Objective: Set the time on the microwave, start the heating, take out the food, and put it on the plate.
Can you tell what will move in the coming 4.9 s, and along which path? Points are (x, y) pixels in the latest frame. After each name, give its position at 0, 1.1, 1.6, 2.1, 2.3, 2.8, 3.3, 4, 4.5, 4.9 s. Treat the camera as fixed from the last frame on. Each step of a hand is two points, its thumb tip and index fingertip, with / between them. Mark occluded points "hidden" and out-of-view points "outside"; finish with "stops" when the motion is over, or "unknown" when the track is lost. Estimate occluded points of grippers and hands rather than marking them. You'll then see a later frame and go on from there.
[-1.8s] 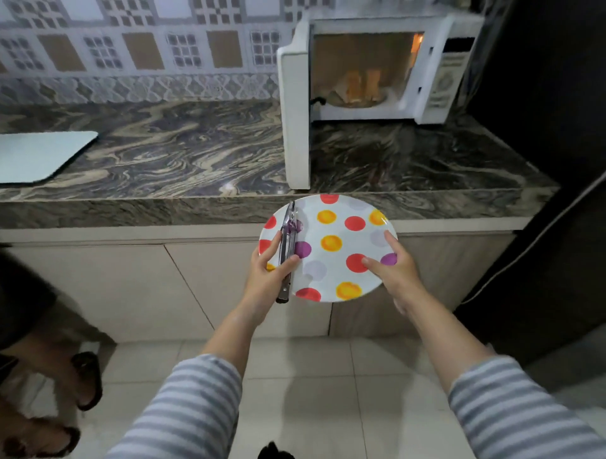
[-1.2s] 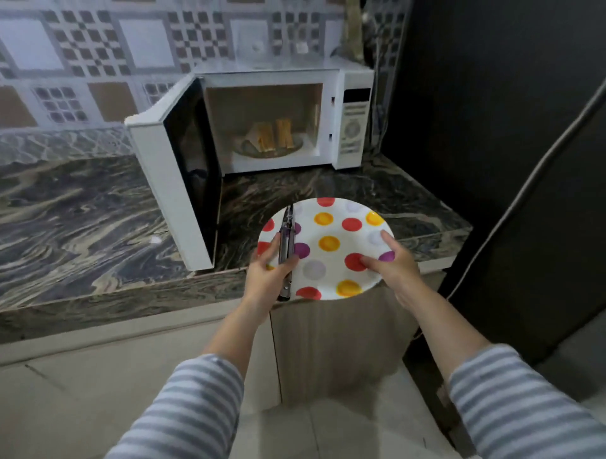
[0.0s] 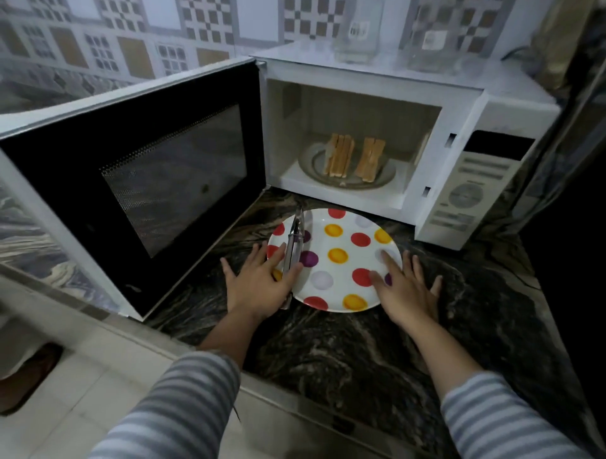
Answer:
metal tongs: (294, 252) (296, 247) (306, 226) (316, 223) (321, 220) (339, 181) (335, 168) (336, 166) (340, 185) (326, 260)
thick triangular sandwich: (338, 155) (338, 155) (338, 155) (338, 155) (338, 155) (338, 155) (338, 155) (338, 152) (333, 166) (314, 234)
left hand: (299, 262)/(285, 243) (270, 262)/(269, 239) (270, 262)/(268, 238) (270, 262)/(268, 238) (271, 261)/(269, 238) (271, 259)/(268, 235) (271, 258)/(269, 233) (290, 269)/(272, 232) (291, 272)/(274, 236) (292, 276)/(275, 239)
right hand: (371, 269)/(383, 249) (298, 261)/(309, 265) (312, 258)/(315, 249) (320, 245)/(319, 250) (327, 242)/(323, 252) (341, 184)/(337, 201) (319, 168)/(334, 196) (334, 170)/(346, 177) (338, 190)/(354, 203) (322, 269)/(345, 272)

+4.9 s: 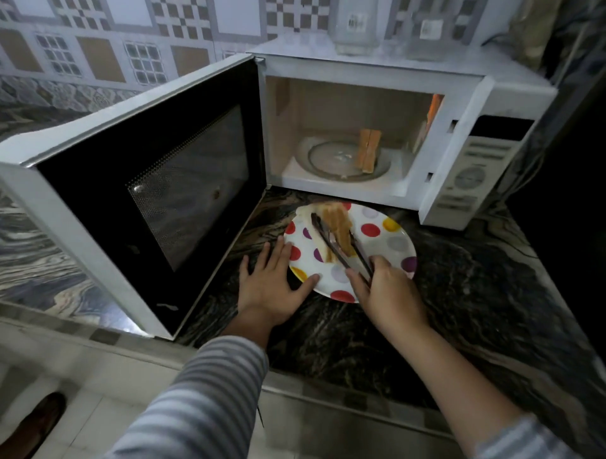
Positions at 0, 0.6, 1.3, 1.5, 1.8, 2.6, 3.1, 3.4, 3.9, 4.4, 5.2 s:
metal tongs: (349, 254) (347, 258) (372, 157) (370, 159) (372, 163) (381, 254) (404, 238) (374, 218) (326, 248) (342, 246) (320, 257)
thick triangular sandwich: (329, 229) (329, 242) stops
thinner triangular sandwich: (367, 150) (367, 150) (367, 150) (368, 145) (370, 146) (375, 234) (375, 240) stops
left hand: (317, 273)/(289, 238) (315, 272)/(288, 238) (314, 269)/(287, 233) (314, 270)/(287, 232) (315, 270)/(288, 232) (314, 272)/(289, 237) (313, 271)/(288, 235) (317, 273)/(282, 228) (320, 253)/(316, 231) (320, 245)/(321, 224) (295, 263)/(266, 235)
right hand: (348, 263)/(367, 263) (344, 270)/(367, 265) (364, 157)/(375, 184) (366, 159)/(378, 171) (379, 166)/(384, 172) (383, 265)/(399, 260) (399, 247)/(421, 252) (377, 225)/(389, 221) (328, 254)/(343, 257) (374, 271)/(380, 231) (328, 271)/(340, 275)

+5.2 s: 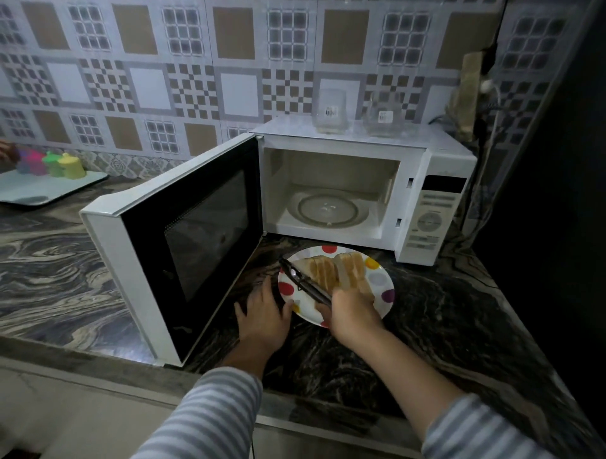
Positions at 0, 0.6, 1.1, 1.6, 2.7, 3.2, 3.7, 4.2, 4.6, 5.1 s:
polka-dot plate: (336, 286) (336, 286) (336, 286) (336, 291) outside outside outside (76, 293) (143, 262) (170, 267)
metal tongs: (311, 288) (309, 307) (309, 307) (302, 313) outside outside outside outside (55, 273) (105, 276)
thick triangular sandwich: (318, 273) (318, 273) (318, 273) (315, 281) outside outside outside outside (34, 234) (74, 231)
thinner triangular sandwich: (354, 274) (354, 274) (354, 274) (351, 272) outside outside outside (35, 281) (127, 245) (164, 252)
left hand: (289, 296)/(265, 272) (296, 290)/(280, 271) (298, 277)/(285, 261) (293, 274)/(283, 263) outside/(158, 455) outside outside outside (76, 233)/(83, 219) (116, 238)/(122, 225)
right hand: (317, 300)/(329, 304) (342, 278)/(351, 279) (379, 279)/(383, 266) (378, 286)/(378, 272) outside/(346, 429) outside outside (99, 290)/(123, 263) (159, 256)/(182, 242) (182, 260)/(201, 246)

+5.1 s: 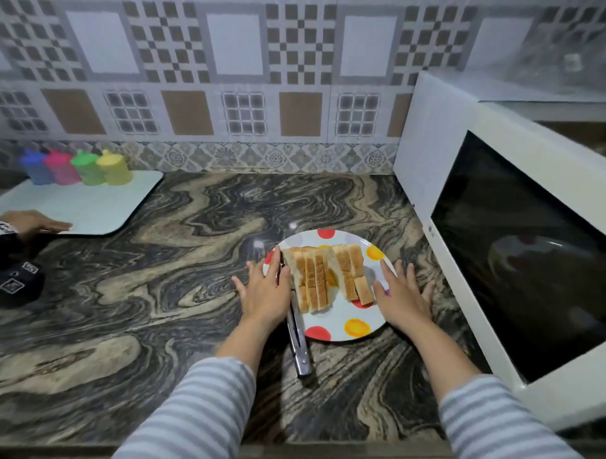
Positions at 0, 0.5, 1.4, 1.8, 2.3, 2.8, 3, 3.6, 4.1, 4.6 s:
polka-dot plate: (329, 284) (331, 283) (328, 260) stops
thinner triangular sandwich: (352, 273) (343, 258) stops
microwave door: (521, 256) (521, 256) (535, 261) (581, 224) (559, 188) (546, 180) (549, 179) (575, 180) (575, 176) (566, 175)
left hand: (285, 265)/(276, 244) (282, 260)/(269, 244) outside outside outside outside outside outside outside outside
right hand: (376, 279)/(383, 256) (382, 277)/(391, 251) outside outside outside outside outside outside outside outside

